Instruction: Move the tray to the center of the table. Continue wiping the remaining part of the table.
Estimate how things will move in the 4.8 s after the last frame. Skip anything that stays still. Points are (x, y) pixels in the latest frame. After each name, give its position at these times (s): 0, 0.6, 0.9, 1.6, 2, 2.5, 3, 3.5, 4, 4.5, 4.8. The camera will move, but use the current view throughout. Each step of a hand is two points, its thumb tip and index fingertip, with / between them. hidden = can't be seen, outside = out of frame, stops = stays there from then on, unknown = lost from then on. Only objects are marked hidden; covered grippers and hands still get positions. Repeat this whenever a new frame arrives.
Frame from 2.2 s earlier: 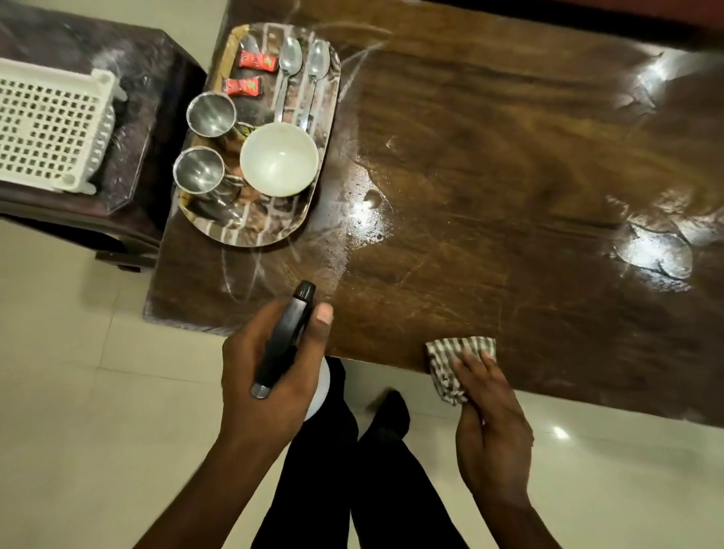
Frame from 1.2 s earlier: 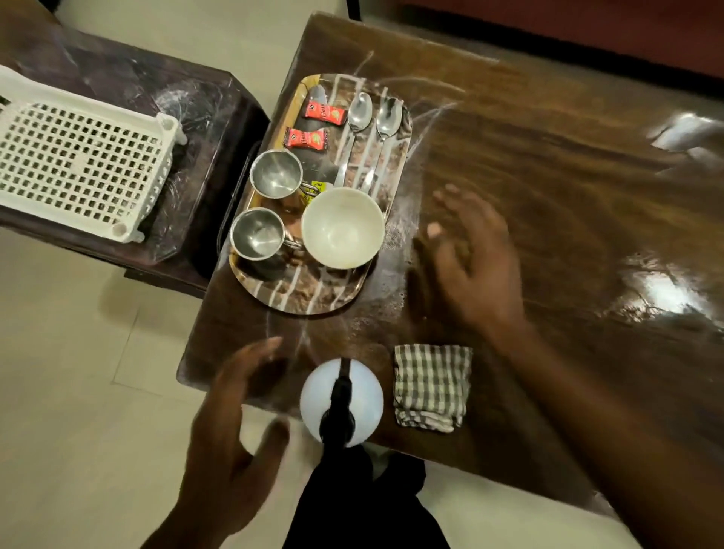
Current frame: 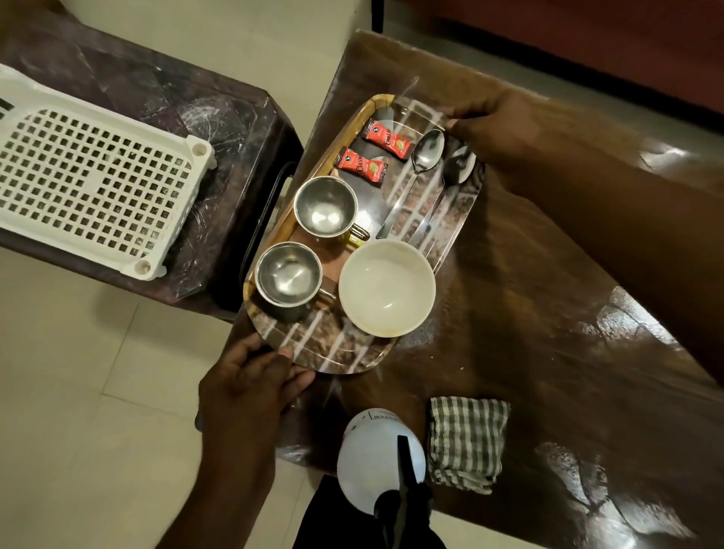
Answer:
patterned serving tray with tableware: (362, 234) (604, 264) hidden outside outside (722, 352) (704, 352) outside stops
left hand: (284, 354)/(274, 330) (203, 365)/(255, 284) unknown
right hand: (454, 128)/(448, 122) outside unknown

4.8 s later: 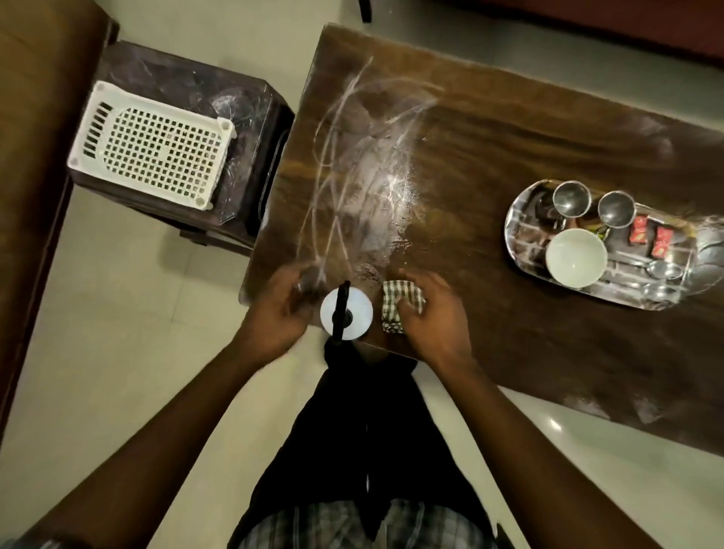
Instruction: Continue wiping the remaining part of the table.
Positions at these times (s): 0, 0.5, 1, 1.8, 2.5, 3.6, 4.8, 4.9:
white spray bottle with black nozzle: (345, 312) (352, 313) (337, 232) (357, 194) (325, 188) (306, 215) (302, 253) (299, 256)
green and white checked cloth: (402, 306) (408, 305) (459, 173) (459, 65) (380, 48) (366, 118) (387, 97) (353, 116)
left hand: (317, 311)/(322, 269) (368, 297)/(363, 267) (360, 162)/(365, 162) (379, 109)/(372, 129) (330, 96)/(328, 120) (317, 138)/(314, 148) (310, 185)/(310, 187) (306, 188)/(304, 189)
right hand: (407, 305)/(403, 274) (397, 333)/(394, 291) (464, 180)/(473, 147) (430, 83)/(440, 46) (380, 59)/(380, 25) (386, 124)/(369, 93) (376, 127)/(369, 87) (347, 139)/(337, 103)

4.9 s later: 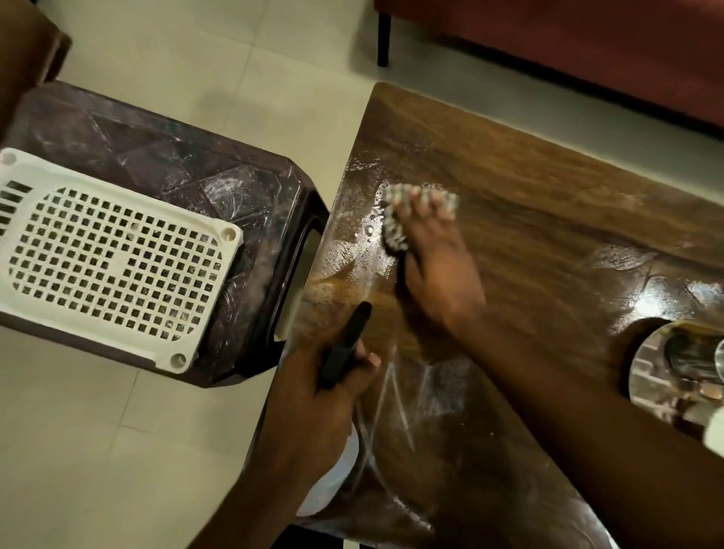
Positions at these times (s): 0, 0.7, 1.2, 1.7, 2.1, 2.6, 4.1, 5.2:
white spray bottle with black nozzle: (334, 421) (316, 448) outside outside outside outside outside hidden
green and white checked cloth: (414, 212) (315, 314) (400, 431) (430, 439) outside (432, 448) (301, 513) hidden
left hand: (373, 360)/(366, 355) (366, 391)/(356, 390) (404, 495)/(399, 470) outside outside outside outside/(260, 541) unknown
right hand: (410, 248)/(399, 197) (362, 342)/(320, 317) (389, 494)/(369, 450) (429, 499)/(415, 448) outside/(523, 533) (418, 488)/(431, 434) outside/(293, 516) unknown

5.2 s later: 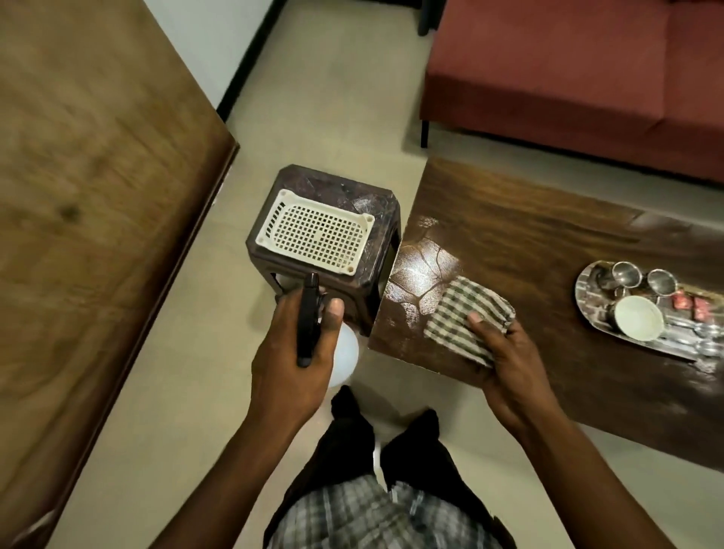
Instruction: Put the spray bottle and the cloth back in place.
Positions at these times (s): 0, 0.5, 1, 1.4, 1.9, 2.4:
white spray bottle with black nozzle: (326, 343) (212, 305) (197, 214) (238, 187) (279, 199) (287, 206)
green and white checked cloth: (467, 319) (396, 281) (316, 227) (328, 218) (333, 234) (337, 235)
left hand: (332, 308)/(322, 285) (196, 256)/(203, 258) (194, 176)/(201, 178) (243, 166)/(237, 164) (285, 183)/(281, 182) (295, 207)/(285, 185)
right hand: (468, 320)/(468, 301) (398, 276)/(398, 263) (327, 226)/(327, 215) (340, 219)/(333, 208) (343, 238)/(338, 229) (341, 239)/(355, 231)

